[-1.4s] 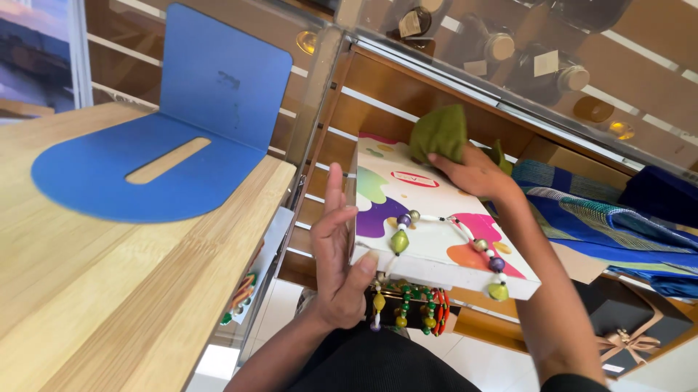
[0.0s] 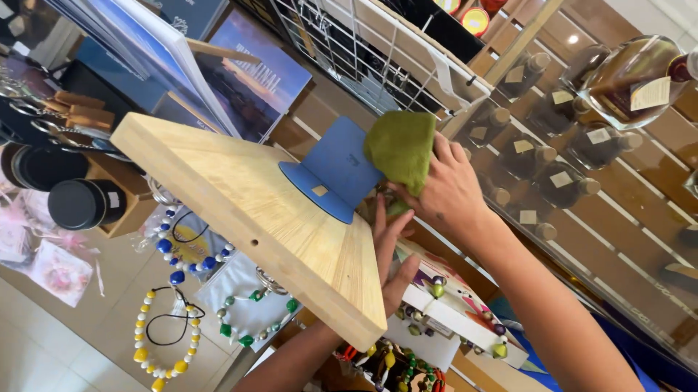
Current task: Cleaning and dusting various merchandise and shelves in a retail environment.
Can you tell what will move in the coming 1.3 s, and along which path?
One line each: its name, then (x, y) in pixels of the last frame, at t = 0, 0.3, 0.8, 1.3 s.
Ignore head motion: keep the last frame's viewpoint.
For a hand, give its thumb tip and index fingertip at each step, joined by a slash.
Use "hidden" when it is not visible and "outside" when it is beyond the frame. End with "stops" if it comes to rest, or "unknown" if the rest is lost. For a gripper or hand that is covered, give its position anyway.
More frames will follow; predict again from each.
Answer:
green cleaning cloth: (400, 150) (424, 182) (416, 175) (380, 154)
left hand: (417, 257)/(407, 210) (420, 257)/(416, 215) (417, 262)/(418, 235) (413, 260)/(409, 220)
right hand: (398, 187)/(398, 162) (440, 214)/(434, 194) (429, 205)/(422, 182) (413, 192)/(395, 168)

